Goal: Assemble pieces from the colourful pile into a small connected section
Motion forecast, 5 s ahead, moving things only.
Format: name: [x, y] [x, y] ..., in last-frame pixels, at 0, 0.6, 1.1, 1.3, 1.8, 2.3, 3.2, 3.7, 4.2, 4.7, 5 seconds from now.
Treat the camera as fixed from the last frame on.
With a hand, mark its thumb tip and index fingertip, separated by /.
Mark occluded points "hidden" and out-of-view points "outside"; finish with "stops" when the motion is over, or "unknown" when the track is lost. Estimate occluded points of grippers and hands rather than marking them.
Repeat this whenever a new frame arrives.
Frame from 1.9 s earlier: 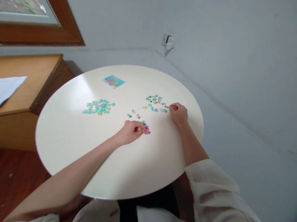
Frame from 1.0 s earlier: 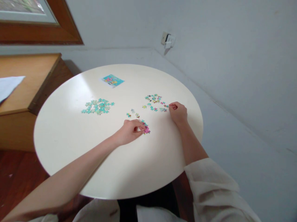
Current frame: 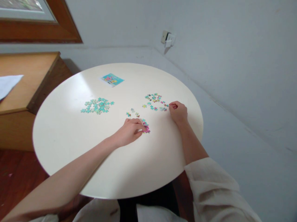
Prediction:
left hand: [141, 131]/[147, 133] [139, 132]/[149, 132] [145, 140]/[150, 132] [145, 140]/[149, 132] [145, 137]/[150, 132] [145, 137]/[149, 132] [136, 120]/[141, 122] [136, 121]/[141, 122] stops
right hand: [171, 106]/[169, 106] [171, 106]/[168, 106] [171, 107]/[168, 106] [171, 107]/[169, 106] [170, 105]/[169, 105] [177, 103]/[176, 103] [166, 104]/[163, 103] [165, 106]/[163, 105] stops

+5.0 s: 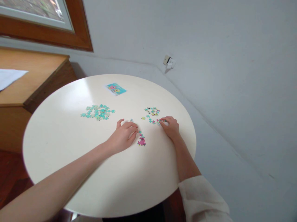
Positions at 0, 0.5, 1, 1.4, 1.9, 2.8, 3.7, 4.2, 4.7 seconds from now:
pink and teal puzzle piece: [158, 120] [159, 121] [166, 117] [171, 117] [170, 119] [169, 119] [170, 119] [161, 121] [141, 128]
left hand: [134, 133]/[139, 135] [134, 133]/[138, 135] [134, 132]/[138, 134] [133, 132]/[137, 134] [133, 132]/[137, 134] [132, 130]/[134, 133] stops
right hand: [161, 121]/[159, 121] [161, 122]/[160, 121] [167, 119]/[165, 116] [171, 119]/[170, 113] [171, 117]/[172, 117] [170, 118]/[170, 117] [171, 118]/[170, 115] [159, 119]/[161, 119] [141, 129]/[140, 126]

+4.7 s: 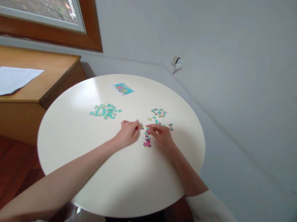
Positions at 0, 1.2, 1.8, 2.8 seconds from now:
pink and teal puzzle piece: [148, 129] [144, 135] stops
left hand: [137, 130]/[139, 132] [146, 141]/[141, 134] [148, 145]/[143, 137] [146, 145]/[144, 138]
right hand: [147, 130]/[146, 127] [143, 137]/[143, 138] [143, 137]/[143, 139] [148, 130]/[149, 130]

